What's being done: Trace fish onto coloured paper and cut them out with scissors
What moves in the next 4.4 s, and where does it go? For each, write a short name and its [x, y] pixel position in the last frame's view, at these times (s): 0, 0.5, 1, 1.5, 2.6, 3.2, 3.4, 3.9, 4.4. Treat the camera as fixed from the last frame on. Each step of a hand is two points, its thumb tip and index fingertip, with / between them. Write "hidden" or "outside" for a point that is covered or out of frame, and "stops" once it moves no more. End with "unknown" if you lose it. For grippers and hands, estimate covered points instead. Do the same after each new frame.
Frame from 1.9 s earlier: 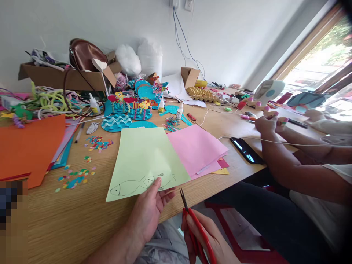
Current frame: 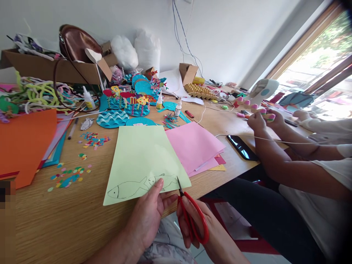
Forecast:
red-handled scissors: [188, 206] [187, 206] [186, 205] [186, 203] [203, 206] [179, 203] [176, 205] [170, 203] [168, 201]
large light green paper sheet: [144, 161] [143, 162] [143, 162] [145, 162] [146, 161] [138, 162] stops
left hand: [166, 180]/[170, 179] [166, 179]/[172, 179] [167, 181]/[172, 183] [168, 182]/[173, 183] [160, 188]/[158, 184] [144, 188]/[142, 174] [137, 187]/[136, 172] [134, 191]/[134, 172] [136, 190]/[139, 175]
right hand: [183, 194]/[179, 215] [182, 194]/[178, 214] [183, 194]/[176, 213] [184, 192]/[177, 212] [193, 200]/[192, 223] [172, 198]/[174, 221] [167, 200]/[171, 224] [161, 199]/[166, 225] [159, 196]/[162, 220]

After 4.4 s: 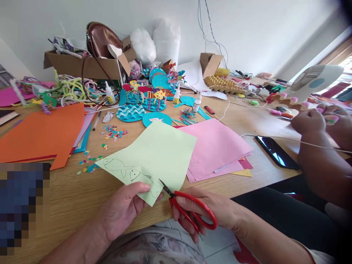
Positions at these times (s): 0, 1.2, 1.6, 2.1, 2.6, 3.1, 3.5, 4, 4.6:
red-handled scissors: [184, 202] [183, 200] [181, 199] [180, 198] [179, 195] [177, 194] [174, 192] stops
large light green paper sheet: [154, 156] [159, 158] [160, 159] [158, 158] [163, 161] stops
left hand: [151, 185]/[154, 169] [156, 187]/[161, 170] [155, 191]/[163, 171] [151, 181]/[157, 167] [153, 183]/[160, 171] [154, 183]/[160, 173] [155, 187]/[165, 183] [145, 174]/[150, 164] [144, 175]/[149, 165]
right hand: [175, 195]/[177, 220] [173, 196]/[179, 217] [170, 192]/[173, 217] [169, 193]/[176, 214] [169, 191]/[171, 213] [166, 190]/[173, 211] [162, 189]/[173, 209] [161, 189]/[175, 206] [161, 188]/[171, 208]

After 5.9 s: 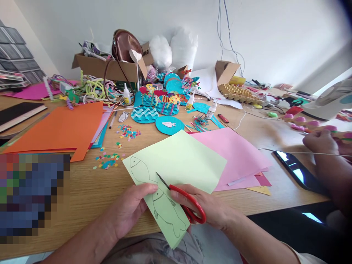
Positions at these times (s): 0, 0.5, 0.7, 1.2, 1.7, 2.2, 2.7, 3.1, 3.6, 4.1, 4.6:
red-handled scissors: [180, 196] [178, 196] [180, 196] [177, 192] [177, 192] [177, 190] [175, 191] [174, 189] [173, 189] [171, 187] [169, 185]
large light green paper sheet: [178, 168] [178, 167] [180, 167] [179, 166] [179, 166] [179, 166] [180, 167] [182, 169] [184, 170] [187, 171] [191, 172]
left hand: [161, 185]/[167, 182] [153, 176]/[160, 172] [155, 177]/[161, 173] [156, 176]/[161, 167] [155, 176]/[161, 173] [155, 177]/[160, 169] [153, 173]/[159, 168] [155, 176]/[159, 164] [155, 178]/[162, 173] [157, 180]/[166, 175] [159, 181]/[168, 178]
right hand: [167, 191]/[177, 208] [166, 192]/[181, 208] [167, 190]/[178, 208] [165, 188]/[179, 202] [165, 188]/[181, 205] [163, 187]/[180, 201] [163, 188]/[180, 202] [162, 188]/[178, 199] [160, 188]/[176, 199] [159, 185]/[174, 199] [157, 180]/[170, 195]

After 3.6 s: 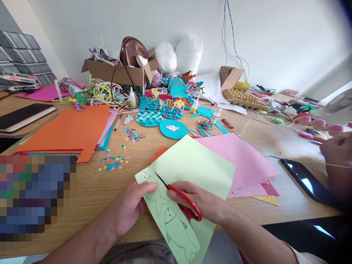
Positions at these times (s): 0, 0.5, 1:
large light green paper sheet: [189, 176] [193, 176] [197, 178]
left hand: [160, 183]/[167, 177] [162, 185]/[170, 180] [164, 186]/[172, 183]
right hand: [164, 193]/[181, 206] [163, 190]/[178, 205] [161, 185]/[174, 201]

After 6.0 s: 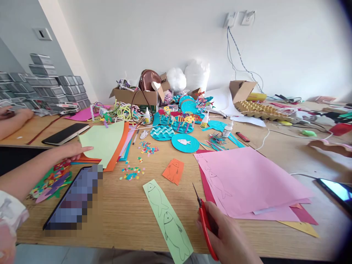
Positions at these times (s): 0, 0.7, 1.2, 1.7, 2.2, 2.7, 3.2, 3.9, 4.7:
red-handled scissors: [203, 216] [203, 224] [206, 244] [222, 226] [213, 188] [214, 184] [217, 179] [187, 225] [185, 221]
light green paper strip with two fish drawings: [166, 219] [166, 219] [166, 218] [168, 192] [164, 183] [169, 180] [164, 180] [160, 178] [159, 180]
right hand: [198, 217]/[201, 225] [199, 224]/[207, 234] [200, 249]/[204, 256] [206, 226]/[208, 226] [196, 189]/[203, 188] [199, 186]/[206, 183] [203, 184]/[209, 186] [179, 218]/[188, 238] [177, 214]/[191, 236]

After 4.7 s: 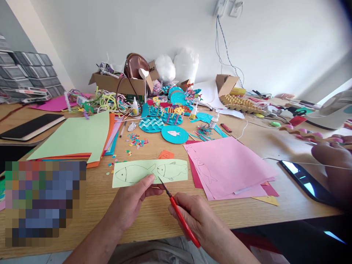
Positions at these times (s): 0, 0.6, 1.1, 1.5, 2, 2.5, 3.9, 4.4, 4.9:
light green paper strip with two fish drawings: [151, 172] [155, 176] [157, 178] [158, 177] [156, 174] [159, 175] [165, 179] stops
left hand: [156, 175]/[159, 172] [157, 179]/[161, 179] [159, 180]/[163, 181] [155, 177]/[160, 179] [157, 174]/[158, 179] [158, 176]/[157, 177] [167, 184]/[166, 189] [166, 186]/[165, 185] [165, 187]/[165, 186]
right hand: [169, 203]/[183, 222] [168, 204]/[181, 222] [168, 203]/[180, 222] [170, 203]/[182, 221] [168, 200]/[170, 221] [168, 200]/[164, 223] [174, 196]/[163, 214] [172, 194]/[161, 214] [170, 194]/[166, 216]

